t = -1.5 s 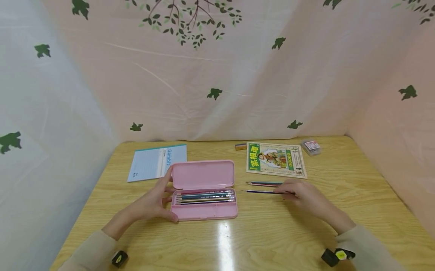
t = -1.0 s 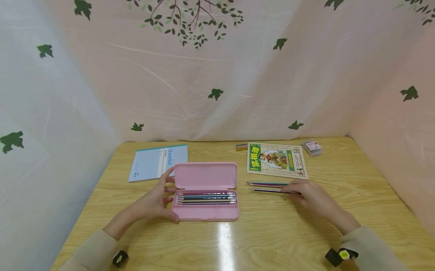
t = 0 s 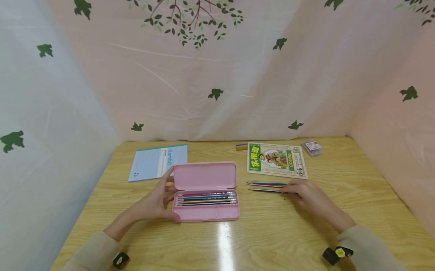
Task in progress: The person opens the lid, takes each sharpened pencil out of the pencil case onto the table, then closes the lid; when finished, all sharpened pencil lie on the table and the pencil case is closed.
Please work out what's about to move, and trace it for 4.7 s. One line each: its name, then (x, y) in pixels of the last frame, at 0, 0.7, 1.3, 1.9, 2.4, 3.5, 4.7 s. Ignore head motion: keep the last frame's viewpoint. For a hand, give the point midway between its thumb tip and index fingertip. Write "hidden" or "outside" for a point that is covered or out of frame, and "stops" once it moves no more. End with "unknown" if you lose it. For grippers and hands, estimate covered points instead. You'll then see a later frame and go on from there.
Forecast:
right hand: (285, 193) (283, 192) (282, 190) (284, 189) (283, 186) (222, 195) (219, 197)

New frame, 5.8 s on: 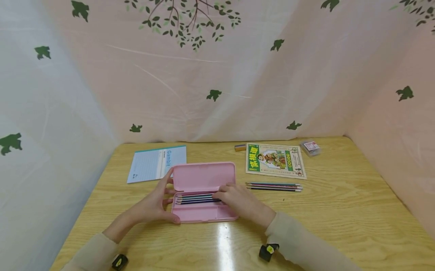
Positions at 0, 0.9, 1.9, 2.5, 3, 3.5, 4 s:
dark blue pencil: hidden (205, 197) (223, 191) (244, 194) (259, 192) (272, 192) (274, 194)
right hand: (218, 199) (220, 198) (238, 193) (258, 194) (273, 193) (287, 194) (292, 196)

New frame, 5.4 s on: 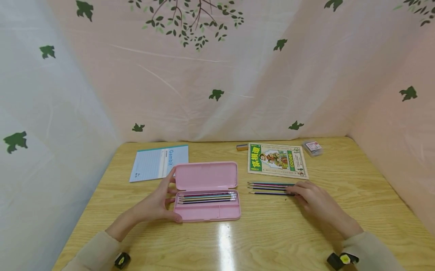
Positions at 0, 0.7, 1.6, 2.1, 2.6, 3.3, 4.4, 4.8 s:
dark blue pencil: hidden hidden (207, 201) (207, 201) (207, 202) (208, 200) (210, 189) (216, 189)
right hand: (290, 192) (271, 188) (223, 196) (219, 199) (219, 196) (220, 199) (222, 193) (229, 192)

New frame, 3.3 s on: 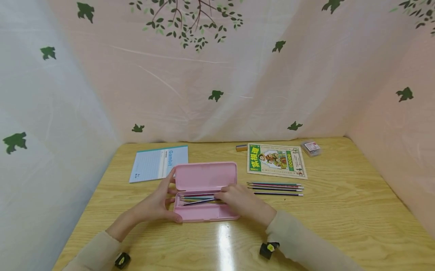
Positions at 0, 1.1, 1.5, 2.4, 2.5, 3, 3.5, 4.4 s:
dark blue pencil: (207, 200) (210, 189) (216, 189) (262, 185) (267, 187) (277, 196) stops
right hand: (220, 199) (221, 193) (228, 192) (274, 190) (280, 192) (292, 199) stops

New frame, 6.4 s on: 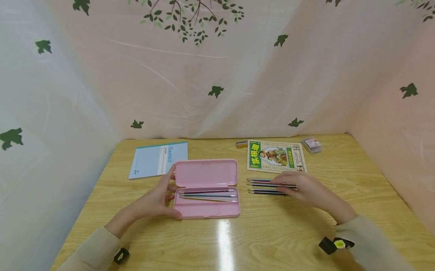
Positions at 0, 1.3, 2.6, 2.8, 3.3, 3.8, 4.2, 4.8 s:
yellow pencil: (207, 199) (207, 200) (206, 198) (207, 198) (207, 198) (207, 198) (206, 198) (206, 188)
right hand: (275, 187) (214, 199) (213, 198) (213, 198) (212, 198) (213, 198) (214, 197) (214, 190)

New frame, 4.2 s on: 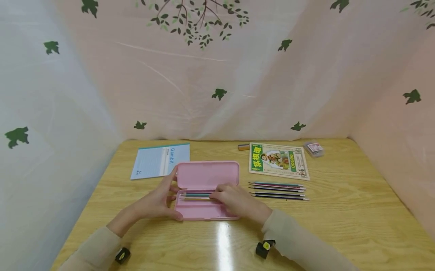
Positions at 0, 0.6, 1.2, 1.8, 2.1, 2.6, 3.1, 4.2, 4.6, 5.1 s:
yellow pencil: (207, 199) (208, 190) (232, 192) (268, 192) (278, 197) (281, 200) stops
right hand: (215, 199) (216, 192) (240, 193) (274, 194) (285, 198) (289, 201) (289, 203) (288, 202) (278, 193) (239, 190)

